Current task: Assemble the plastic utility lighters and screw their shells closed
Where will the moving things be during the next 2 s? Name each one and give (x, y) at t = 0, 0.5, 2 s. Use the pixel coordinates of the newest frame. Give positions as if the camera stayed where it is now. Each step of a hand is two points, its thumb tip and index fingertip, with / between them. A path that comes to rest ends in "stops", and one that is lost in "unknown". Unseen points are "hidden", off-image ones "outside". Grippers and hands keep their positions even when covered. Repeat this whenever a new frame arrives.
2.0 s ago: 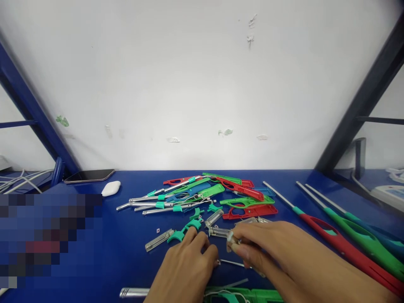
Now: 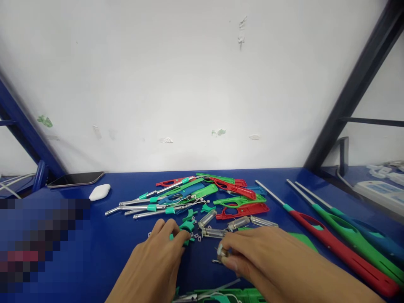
left hand: (188, 248)/(193, 238) (173, 256)/(196, 257) (180, 261)/(197, 266)

